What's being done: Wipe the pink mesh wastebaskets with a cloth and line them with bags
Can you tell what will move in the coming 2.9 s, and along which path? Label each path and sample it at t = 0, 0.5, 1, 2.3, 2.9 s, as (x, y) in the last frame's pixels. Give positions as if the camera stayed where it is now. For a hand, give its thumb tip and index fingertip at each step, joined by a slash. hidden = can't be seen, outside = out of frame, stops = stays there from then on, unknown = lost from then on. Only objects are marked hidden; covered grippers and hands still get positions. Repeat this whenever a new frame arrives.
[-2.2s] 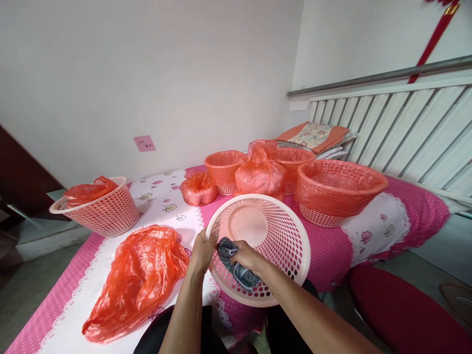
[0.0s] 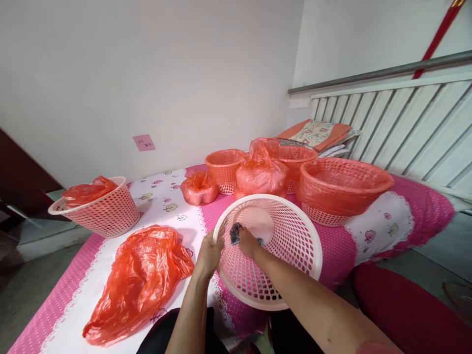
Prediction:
gray cleaning cloth: hidden (238, 237) (231, 252) hidden (243, 240)
left hand: (228, 237)/(228, 223) (228, 234)/(228, 221) (227, 227)/(226, 220) (230, 234)/(232, 223) (230, 234)/(231, 221)

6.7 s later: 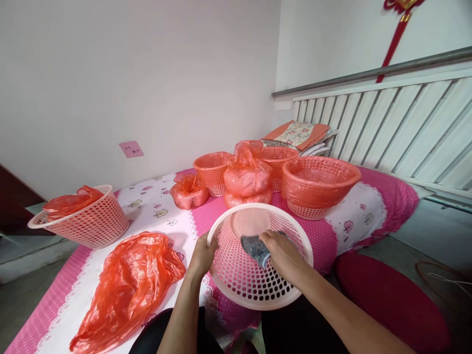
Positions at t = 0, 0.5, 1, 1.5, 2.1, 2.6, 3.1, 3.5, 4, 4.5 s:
pale pink mesh wastebasket: (260, 255) (261, 254) (261, 255) (261, 254) (250, 252) (251, 253) (238, 252) (236, 248) stops
gray cleaning cloth: (258, 248) (241, 235) (240, 249) (266, 294) (236, 237) (238, 266) (272, 273) (316, 282) (307, 265) (305, 296)
left hand: (221, 239)/(223, 238) (221, 239)/(225, 230) (222, 238)/(226, 231) (220, 238)/(225, 231) (213, 240)/(220, 225) (214, 242)/(224, 224) (202, 235)/(198, 220) (204, 238)/(198, 242) (274, 281)/(267, 268) (289, 283)/(277, 272)
right hand: (275, 251)/(263, 248) (246, 237)/(241, 232) (243, 256)/(237, 256) (274, 299)/(267, 308) (240, 237)/(236, 235) (242, 272)/(235, 273) unknown

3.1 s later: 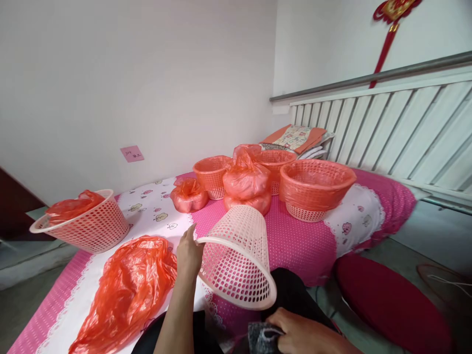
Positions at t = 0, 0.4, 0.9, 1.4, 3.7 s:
gray cleaning cloth: (271, 276) (314, 284) (304, 267) (302, 298) (315, 333)
left hand: (202, 239)/(197, 224) (203, 242)/(197, 246) (272, 283)/(265, 271) (285, 285)/(274, 274) (285, 320)/(278, 282)

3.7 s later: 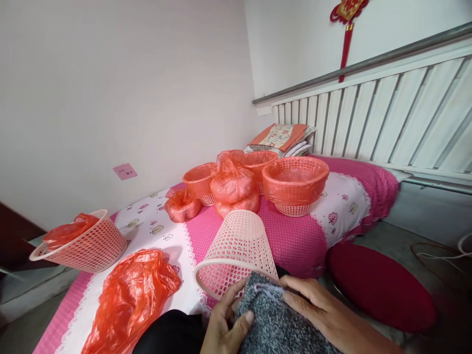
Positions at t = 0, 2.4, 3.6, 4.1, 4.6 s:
pale pink mesh wastebasket: (237, 252) (237, 252) (213, 247) (215, 250) (211, 251)
gray cleaning cloth: (276, 321) (276, 299) (275, 232) (250, 229) (249, 227)

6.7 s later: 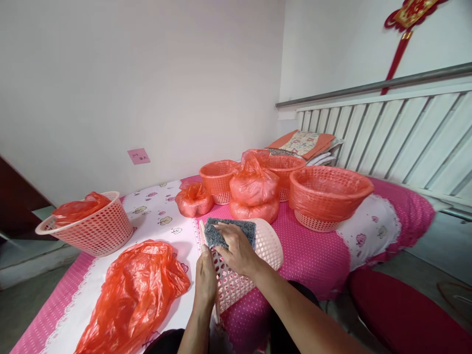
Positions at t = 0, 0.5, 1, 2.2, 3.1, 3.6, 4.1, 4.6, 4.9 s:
gray cleaning cloth: (230, 233) (236, 259) (260, 289) (264, 231) (226, 251) (227, 288) (239, 300) (284, 276) (305, 266)
left hand: (206, 242)/(222, 243) (208, 241)/(222, 242) (215, 240)/(221, 236) (213, 243)/(215, 237) (213, 244)/(218, 240) (212, 244)/(216, 236) (216, 246)/(220, 238) (234, 262)/(237, 250) (240, 268)/(236, 244)
right hand: (216, 244)/(209, 228) (241, 288)/(215, 270) (265, 313)/(240, 301) (261, 220)/(257, 221) (221, 259)/(215, 251) (236, 309)/(224, 283) (239, 317)/(228, 314) (280, 286)/(267, 281) (308, 245)/(305, 244)

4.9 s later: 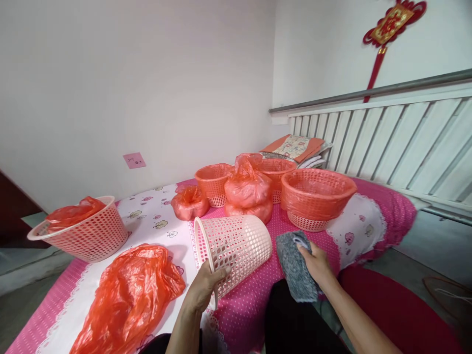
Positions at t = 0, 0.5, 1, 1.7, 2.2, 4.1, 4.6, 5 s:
gray cleaning cloth: (296, 265) (273, 243) (260, 222) (222, 224) (227, 249) (330, 295) (312, 280) (300, 261)
left hand: (232, 266)/(229, 244) (234, 280)/(237, 253) (233, 289)/(239, 261) (231, 286)/(237, 264) (227, 283)/(230, 265) unknown
right hand: (298, 244)/(296, 243) (265, 239)/(266, 231) (250, 218)/(251, 217) (203, 225)/(201, 225) (214, 269)/(206, 252) (332, 269)/(319, 270) (316, 258)/(304, 258) (306, 243)/(301, 246)

